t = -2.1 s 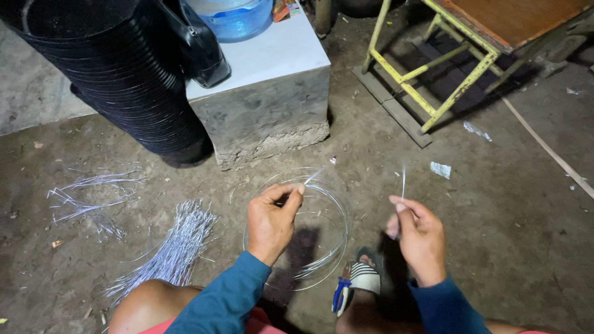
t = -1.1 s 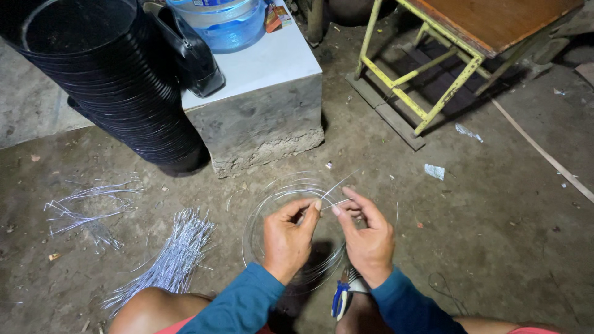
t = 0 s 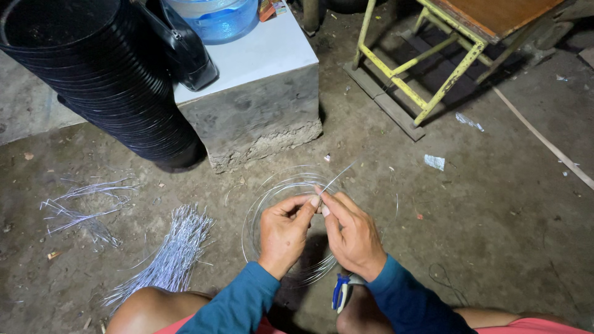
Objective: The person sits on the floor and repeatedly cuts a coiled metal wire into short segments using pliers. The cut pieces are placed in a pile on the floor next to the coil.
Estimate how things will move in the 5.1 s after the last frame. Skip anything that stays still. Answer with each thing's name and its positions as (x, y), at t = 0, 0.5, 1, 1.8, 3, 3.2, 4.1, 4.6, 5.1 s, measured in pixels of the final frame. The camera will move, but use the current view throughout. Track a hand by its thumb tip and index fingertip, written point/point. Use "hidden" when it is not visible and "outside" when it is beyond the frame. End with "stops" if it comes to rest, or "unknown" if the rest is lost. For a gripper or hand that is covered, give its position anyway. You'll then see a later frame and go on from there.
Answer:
coil of silver wire: (293, 229) (293, 229) (293, 228) (293, 227) (297, 218) (302, 214) (317, 242) (292, 222) (281, 225)
short curved wire piece: (329, 185) (328, 184) (328, 183) (335, 208) (326, 118) (331, 109) (335, 59) (356, 37) (317, 50)
left hand: (315, 201)/(319, 199) (315, 200)/(318, 198) (315, 199)/(319, 197) (329, 210)/(332, 212) (311, 143)/(316, 143) (319, 132)/(325, 132) (335, 234)/(333, 188) (295, 223)/(307, 189) (273, 148)/(281, 127)
right hand: (330, 212)/(318, 186) (328, 209)/(325, 196) (328, 207)/(324, 193) (340, 212)/(337, 205) (306, 182)/(301, 178) (310, 163)/(304, 161) (308, 96)/(305, 99) (331, 69)/(326, 74) (298, 77)/(295, 81)

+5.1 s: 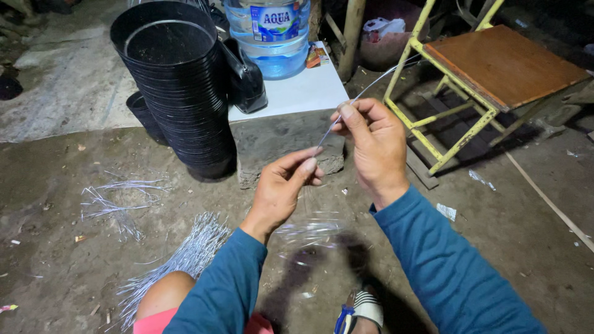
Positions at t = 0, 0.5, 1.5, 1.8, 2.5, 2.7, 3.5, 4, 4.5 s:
coil of silver wire: (311, 227) (305, 242) (304, 243) (328, 222) (320, 219) (331, 231) (336, 245) (337, 244) (335, 249)
short curved wire piece: (364, 91) (365, 93) (350, 113) (367, 96) (378, 102) (379, 102) (376, 143) (374, 150) (349, 201)
left hand: (314, 162)/(321, 148) (320, 161)/(329, 161) (326, 149)/(323, 125) (340, 225)/(323, 188) (333, 205)/(316, 163) (337, 201)/(330, 172) (324, 200)/(329, 202) (326, 203)/(328, 204) (329, 214)/(328, 217)
right hand: (347, 109)/(343, 112) (354, 108)/(349, 108) (326, 163)/(322, 163) (330, 156)/(327, 155) (342, 137)/(338, 140) (341, 141)/(337, 144) (355, 160)/(351, 162) (356, 163)/(352, 167) (361, 191)/(358, 192)

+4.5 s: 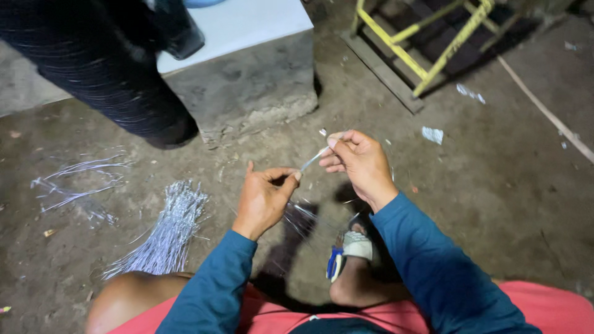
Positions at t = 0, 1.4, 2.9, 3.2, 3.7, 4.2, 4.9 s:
coil of silver wire: (311, 212) (290, 194) (277, 208) (270, 207) (271, 210) (271, 211) (288, 213)
blue and white pliers: (335, 261) (329, 253) (350, 216) (319, 203) (313, 198) (315, 199) (353, 200)
short curved wire piece: (320, 155) (280, 143) (318, 163) (323, 163) (327, 165) (332, 168) (337, 144)
left hand: (298, 175)/(299, 177) (269, 164)/(267, 166) (293, 183)/(292, 183) (295, 184)/(294, 183) (297, 185)/(298, 184) (297, 187)/(300, 187) (294, 188)/(294, 190)
right hand: (333, 141)/(330, 143) (335, 256)/(340, 255) (349, 227)/(354, 223) (320, 213)/(331, 220) (313, 206)/(320, 203) (319, 205)/(325, 205) (349, 209)/(357, 214)

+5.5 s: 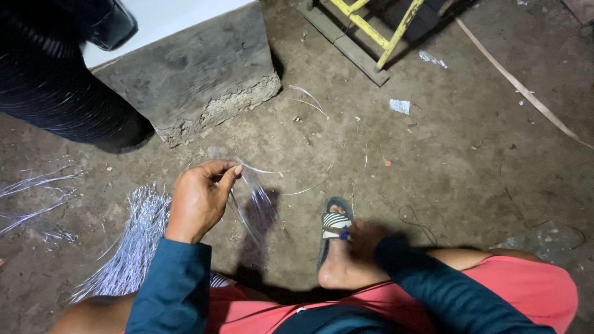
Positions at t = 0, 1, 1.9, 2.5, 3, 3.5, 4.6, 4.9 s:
coil of silver wire: (252, 195) (264, 202) (263, 199) (262, 202) (257, 197) stops
blue and white pliers: (345, 233) (366, 229) stops
left hand: (239, 170)/(234, 167) (243, 176)/(240, 171) (261, 202)/(260, 196) (253, 202)/(251, 202) (250, 197)/(252, 203) (236, 191)/(241, 194) (246, 197)/(246, 195) (239, 198)/(238, 194)
right hand: (351, 245)/(355, 235) (269, 186)/(265, 189) (271, 193)/(267, 190) (270, 208)/(272, 183) (274, 206)/(274, 189) (276, 205)/(275, 192) (274, 214)/(273, 199) (281, 207)/(282, 194)

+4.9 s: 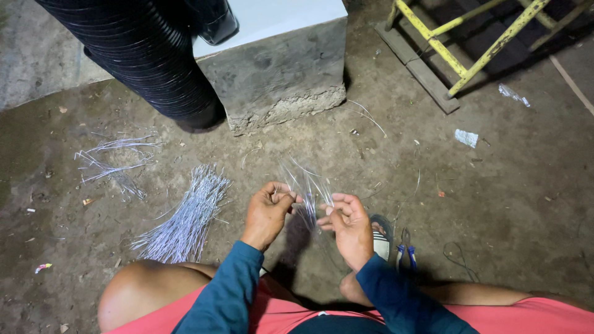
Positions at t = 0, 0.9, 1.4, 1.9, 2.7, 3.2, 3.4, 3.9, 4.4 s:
coil of silver wire: (309, 197) (314, 196) (324, 198) (348, 195) (338, 205) (338, 197) (339, 192) (320, 193) (319, 181)
left hand: (293, 194)/(292, 190) (296, 188)/(296, 181) (319, 186)/(320, 183) (325, 199)/(326, 196) (119, 41)/(139, 16) (269, 154)/(272, 138) (272, 164)/(282, 139) (276, 149)/(267, 144) (294, 186)/(291, 180)
right hand: (330, 210)/(332, 198) (334, 203)/(332, 204) (327, 209)/(329, 200) (337, 222)/(337, 216) outside (470, 157)/(465, 154) (463, 165)/(457, 162) (464, 173)/(460, 170) (404, 196)/(398, 194)

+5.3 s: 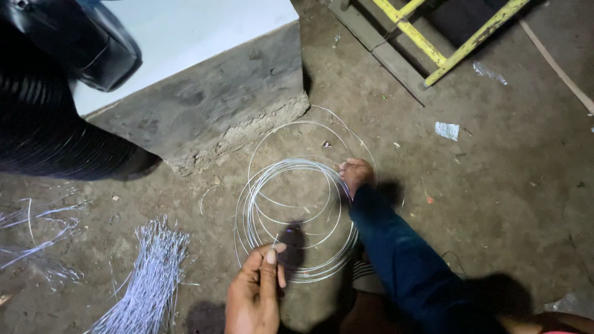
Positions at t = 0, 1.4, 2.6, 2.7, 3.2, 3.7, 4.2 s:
coil of silver wire: (297, 220) (310, 220) (317, 278) (313, 282) (303, 302) (293, 306) (288, 314)
short curved wire piece: (343, 125) (347, 128) (325, 184) (329, 205) (380, 250) (375, 263) (368, 289)
left hand: (274, 254)/(285, 248) (236, 233)/(236, 227) (313, 243)/(324, 238) (323, 251)/(337, 246) (357, 306)/(367, 302) (348, 308)/(359, 303) (352, 330)/(363, 301)
right hand: (345, 160)/(349, 157) (367, 161)/(365, 156) (344, 278)/(339, 277) (339, 291)/(332, 287) (395, 259)/(383, 235) (387, 258)/(376, 253) (368, 288)/(357, 288)

